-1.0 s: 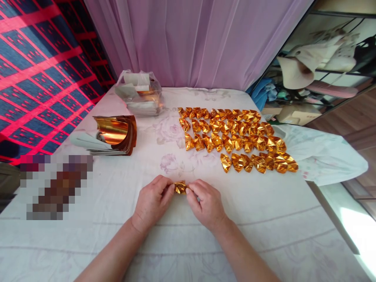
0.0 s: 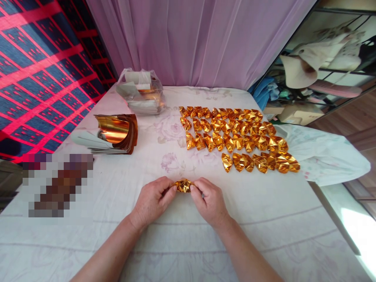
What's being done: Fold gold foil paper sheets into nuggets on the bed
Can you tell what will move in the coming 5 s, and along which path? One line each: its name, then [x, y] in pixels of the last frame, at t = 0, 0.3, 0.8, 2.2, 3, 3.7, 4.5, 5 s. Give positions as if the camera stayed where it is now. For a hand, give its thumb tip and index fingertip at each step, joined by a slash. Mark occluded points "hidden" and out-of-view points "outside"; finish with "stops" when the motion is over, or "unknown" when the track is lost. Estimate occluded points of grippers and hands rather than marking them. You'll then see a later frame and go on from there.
left hand: [174, 187]/[173, 194] [176, 190]/[171, 197] [174, 187]/[175, 188] [177, 185]/[172, 198] [176, 187]/[175, 195] [177, 189]/[174, 200] [176, 187]/[175, 195] [174, 183]/[175, 185]

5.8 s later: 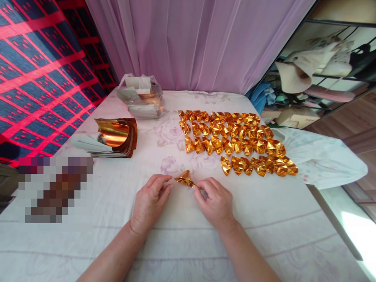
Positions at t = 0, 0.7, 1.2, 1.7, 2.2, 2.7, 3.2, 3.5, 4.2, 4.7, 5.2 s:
gold foil nugget: [184, 179] [211, 168] [214, 166] [219, 164] stops
right hand: [198, 185]/[196, 190] [218, 177]/[216, 181] [220, 173]/[219, 175] [219, 172]/[219, 176] [217, 172]/[219, 179] [216, 173]/[217, 181] [212, 177]/[213, 185] stops

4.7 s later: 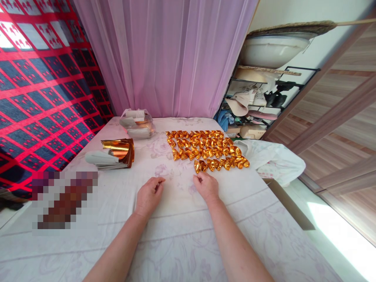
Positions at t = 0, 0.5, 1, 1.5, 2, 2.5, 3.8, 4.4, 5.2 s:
gold foil sheet with white back: hidden hidden hidden hidden hidden hidden [177, 181] [173, 185] [170, 190]
left hand: [161, 184]/[164, 182] [161, 184]/[164, 182] [153, 175]/[157, 174] [133, 154]/[130, 150] [133, 158]/[130, 152] unknown
right hand: [195, 176]/[197, 182] [196, 176]/[197, 183] [195, 176]/[198, 183] [199, 172]/[201, 181] [200, 171]/[203, 179] [201, 170]/[203, 179] [189, 174]/[188, 177] [185, 176]/[185, 177] [184, 179]/[180, 175]

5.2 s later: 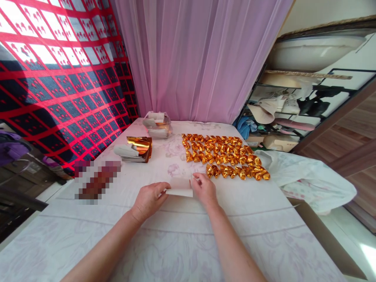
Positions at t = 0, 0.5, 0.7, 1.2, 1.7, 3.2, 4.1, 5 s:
gold foil sheet with white back: [180, 187] [179, 192] [180, 195] [180, 192] stops
left hand: [162, 193]/[170, 190] [166, 201]/[170, 200] [168, 201]/[171, 199] [184, 216]/[186, 201] [186, 219]/[186, 199] [183, 219]/[185, 199] stops
right hand: [194, 179]/[191, 175] [194, 202]/[185, 196] [189, 195]/[190, 203] [188, 188]/[190, 197] [188, 186]/[192, 194] [188, 182]/[192, 191] [189, 180]/[192, 189] [190, 180]/[191, 185]

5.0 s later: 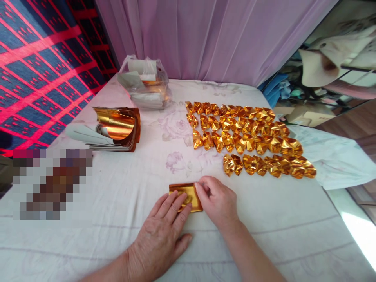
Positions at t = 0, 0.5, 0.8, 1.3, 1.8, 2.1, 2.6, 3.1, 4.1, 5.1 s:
left hand: [187, 232]/[191, 206] [190, 230]/[190, 205] [188, 228]/[191, 204] [188, 228]/[190, 205] [188, 228]/[194, 208] [187, 227]/[193, 208] [180, 229]/[188, 209] [175, 229]/[184, 212] [168, 230]/[172, 215] [176, 232]/[177, 213]
right hand: [200, 182]/[199, 186] [196, 188]/[190, 188] [195, 201]/[189, 196] [198, 204]/[189, 197] [201, 205]/[189, 195] [202, 205]/[189, 195] [200, 204]/[189, 206] [201, 204]/[188, 206] [189, 206]/[192, 208] [204, 205]/[194, 203]

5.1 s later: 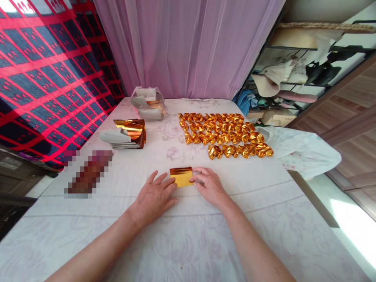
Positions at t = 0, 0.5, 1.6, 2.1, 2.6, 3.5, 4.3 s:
left hand: [177, 199]/[178, 188] [179, 204]/[180, 188] [175, 196]/[179, 186] [167, 192]/[171, 188] [178, 189]/[179, 187] stops
right hand: [197, 183]/[189, 182] [198, 182]/[189, 182] [187, 183]/[185, 186] [187, 183]/[184, 186] [187, 183]/[184, 185] [189, 186]/[186, 184] [196, 186]/[192, 189]

